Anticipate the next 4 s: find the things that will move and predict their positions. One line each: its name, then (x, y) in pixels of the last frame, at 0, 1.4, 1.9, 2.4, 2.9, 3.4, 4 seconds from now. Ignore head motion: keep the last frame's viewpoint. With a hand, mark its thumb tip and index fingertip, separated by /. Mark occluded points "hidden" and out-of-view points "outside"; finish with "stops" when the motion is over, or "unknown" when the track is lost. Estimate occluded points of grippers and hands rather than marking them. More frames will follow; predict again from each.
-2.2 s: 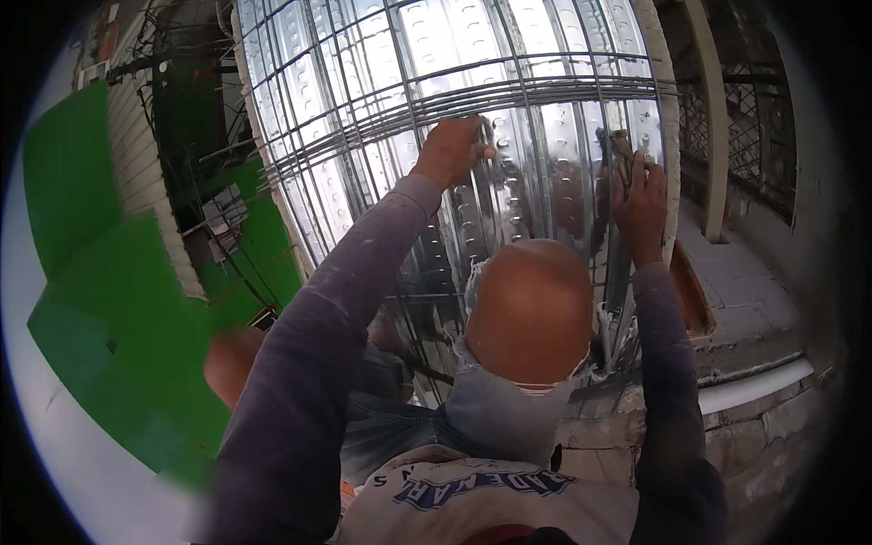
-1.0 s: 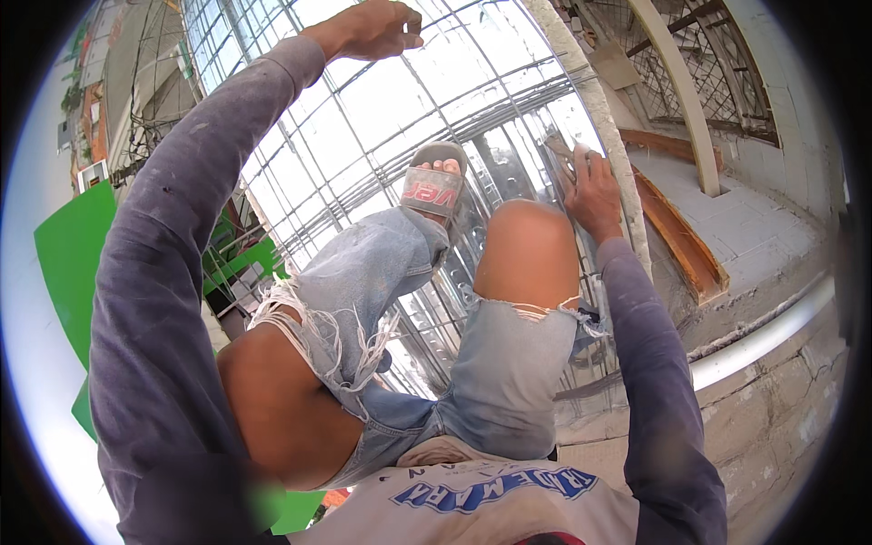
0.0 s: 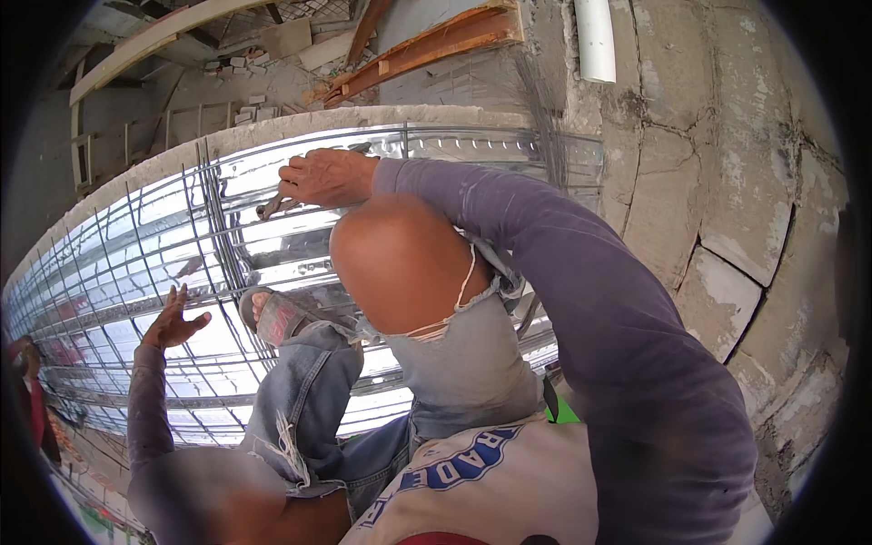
metal pliers with red-marked handles: (281, 204) (558, 253) (553, 254) (558, 256) (565, 252) (563, 250) hidden
left hand: (210, 317)/(182, 287) (387, 180)/(378, 115) (388, 176)/(391, 123) (419, 174)/(401, 128) (426, 177)/(406, 128) (427, 177)/(409, 126) (409, 169)/(387, 116)
right hand: (303, 192)/(300, 184) (547, 250)/(556, 258) (543, 250)/(552, 259) (548, 251)/(556, 261) (554, 247)/(560, 257) (552, 247)/(556, 257) (552, 241)/(558, 243)

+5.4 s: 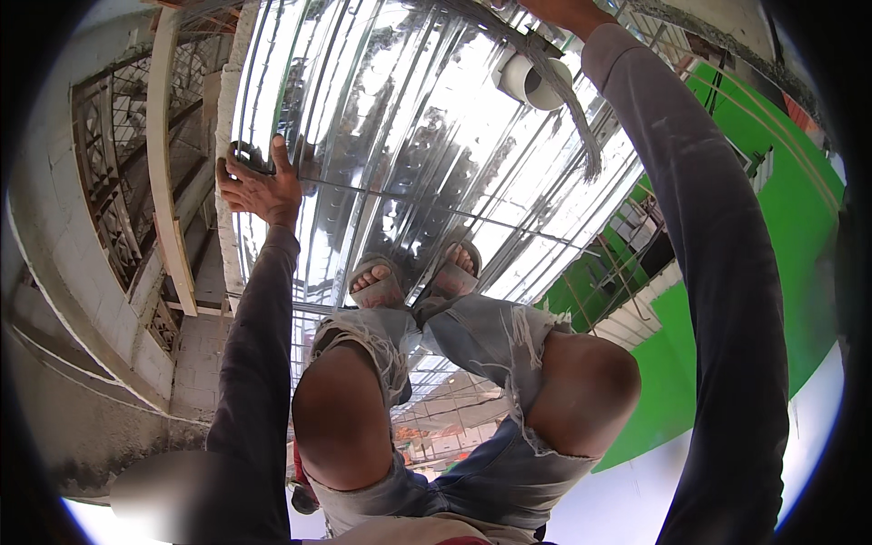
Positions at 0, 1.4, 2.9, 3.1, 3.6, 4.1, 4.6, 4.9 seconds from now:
metal pliers with red-marked handles: hidden (479, 193) (507, 143) stops
bundle of dark tie wire: (537, 57) (537, 57) outside hidden hidden hidden hidden hidden
left hand: (283, 138)/(229, 150) (289, 134)/(224, 131) (339, 219)/(273, 194) (344, 215)/(277, 189) (341, 212)/(277, 187) (340, 222)/(273, 191) (335, 224)/(270, 191) (328, 223)/(271, 190)
right hand: outside (463, 207)/(480, 194) (650, 128)/(652, 129) (758, 139)/(751, 121) outside outside (522, 120)/(516, 106) (518, 228)/(523, 218)

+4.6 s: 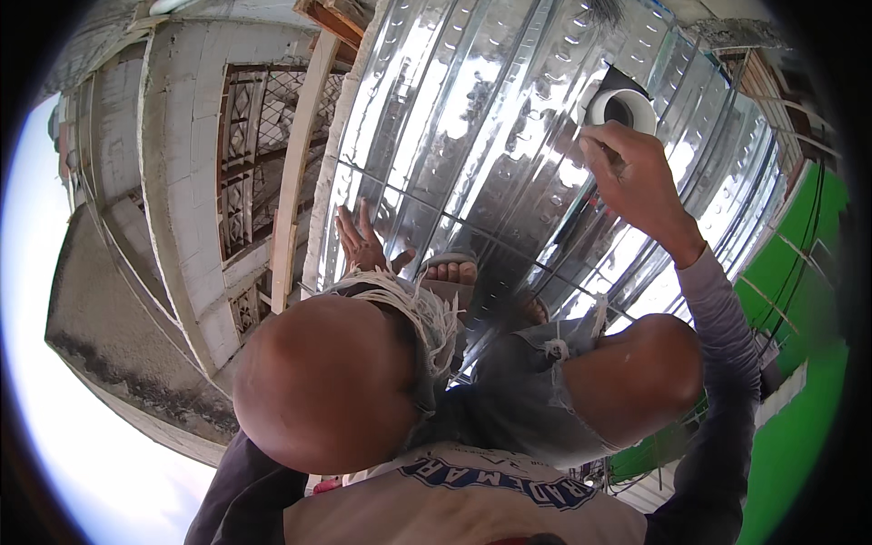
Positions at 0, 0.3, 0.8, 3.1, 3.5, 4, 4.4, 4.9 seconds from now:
bundle of dark tie wire: (599, 11) (599, 11) (599, 11) (599, 11) (599, 11) (599, 11) outside outside
short steel rebar rod: (477, 229) (477, 229) (526, 260) (615, 72) (635, 59) (627, 48) (582, 32) (590, 40)
left hand: (418, 259)/(364, 207) (408, 250)/(364, 204) (392, 192)/(401, 193) (491, 7)/(498, 12) outside outside (333, 6)/(334, 20) outside
right hand: (590, 148)/(586, 135) (594, 294)/(602, 283) (549, 282)/(554, 273) (674, 127)/(673, 126) (684, 113)/(689, 103) (747, 170)/(755, 166) (737, 158)/(745, 149) (735, 162)/(743, 151)

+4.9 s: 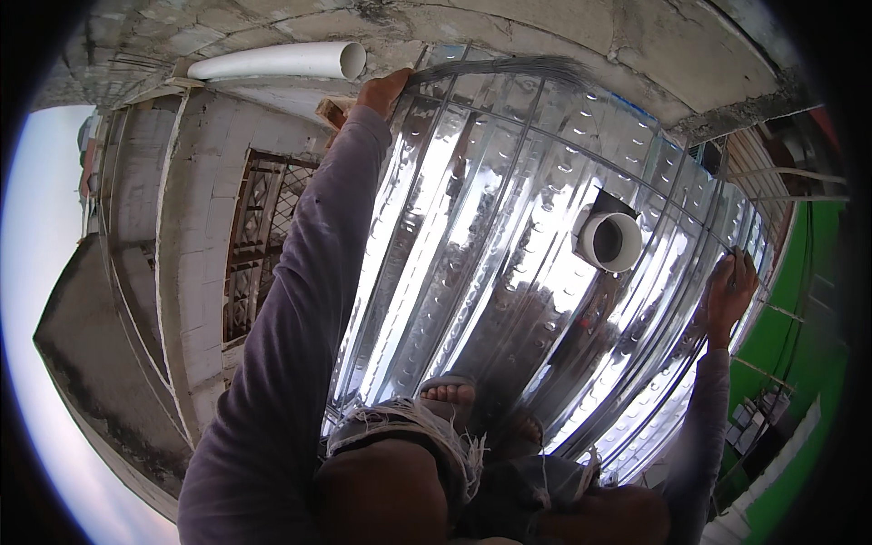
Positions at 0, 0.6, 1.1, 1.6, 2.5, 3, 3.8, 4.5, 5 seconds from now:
bundle of dark tie wire: (450, 69) (302, 67) (175, 203) (89, 311) (49, 385) (111, 498) (326, 501) hidden hidden
short steel rebar rod: (599, 158) (627, 171) (612, 161) (605, 159) (610, 167) (603, 156) (588, 164) (638, 180) (666, 196)
left hand: (409, 75)/(410, 79) (317, 72)/(308, 68) (178, 206)/(170, 199) (88, 348)/(90, 339) (54, 386)/(61, 382) (127, 502)/(130, 499) (360, 520)/(360, 517) (306, 369)/(307, 350) (372, 187)/(376, 147)

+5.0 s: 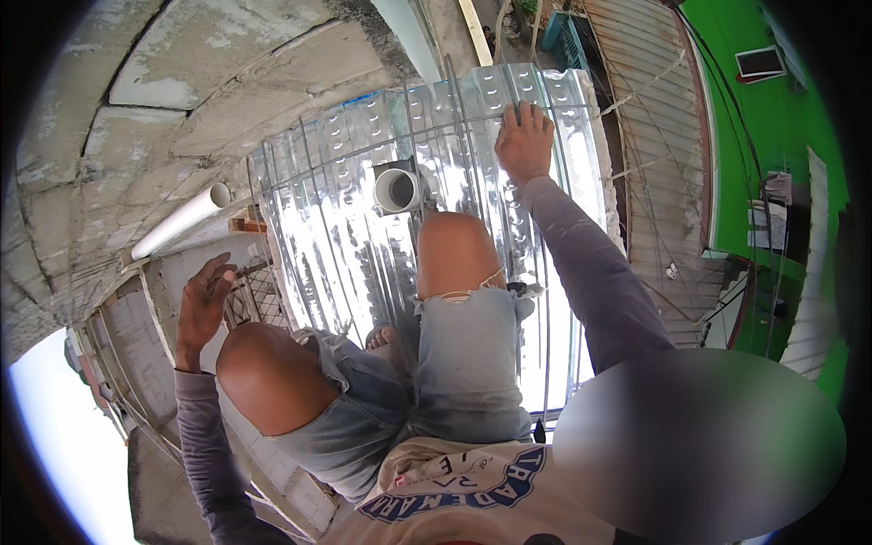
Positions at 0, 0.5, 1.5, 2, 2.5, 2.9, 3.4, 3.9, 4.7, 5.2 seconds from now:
long steel rebar rod: hidden (537, 220) (537, 220) (537, 220) (537, 220) (537, 220) (537, 220) (617, 315) (604, 300) (603, 295)
left hand: (230, 275)/(228, 257) (288, 260)/(289, 249) (361, 169)/(363, 157) (331, 263)/(314, 252) (327, 272)/(317, 261) (329, 277)/(318, 266) (320, 275)/(313, 265) (316, 273)/(304, 270) (304, 253)/(302, 248) (324, 172)/(325, 165)
right hand: (507, 127)/(512, 106) (512, 128)/(515, 105) (518, 191)/(519, 173) (524, 190)/(523, 175) (520, 190)/(522, 176) (495, 212)/(501, 205) (525, 232)/(533, 224) (610, 264)/(609, 271) (594, 266)/(594, 269) (599, 265)/(600, 267)

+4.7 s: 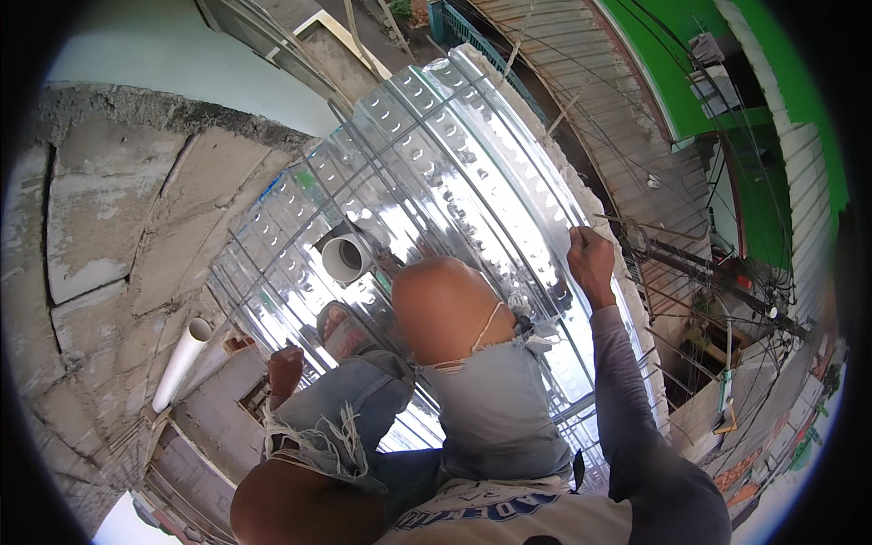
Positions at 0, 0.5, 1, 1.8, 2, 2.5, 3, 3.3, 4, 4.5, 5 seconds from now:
short steel rebar rod: (331, 200) (340, 196) (333, 193) (327, 194) (327, 195) (332, 189) (337, 186) (345, 178) (357, 164) stops
long steel rebar rod: (599, 266) (601, 258) hidden hidden hidden hidden (598, 240) (594, 250) (601, 261) stops
left hand: (300, 349)/(297, 344) (279, 269)/(277, 261) (276, 250)/(275, 241) (280, 244)/(277, 237) (279, 245)/(278, 238) (277, 246)/(276, 241) (315, 208)/(311, 203) (318, 205)/(316, 201) (375, 168)/(363, 162) (432, 141)/(421, 124) (458, 110)/(453, 108)
right hand: (575, 231)/(577, 233) (580, 228)/(582, 229) (585, 225)/(589, 225) (577, 216)/(581, 215) (578, 214)/(582, 213) (587, 232)/(592, 232) (579, 236)/(582, 238) (574, 233)/(577, 236) (566, 236)/(568, 240) stops

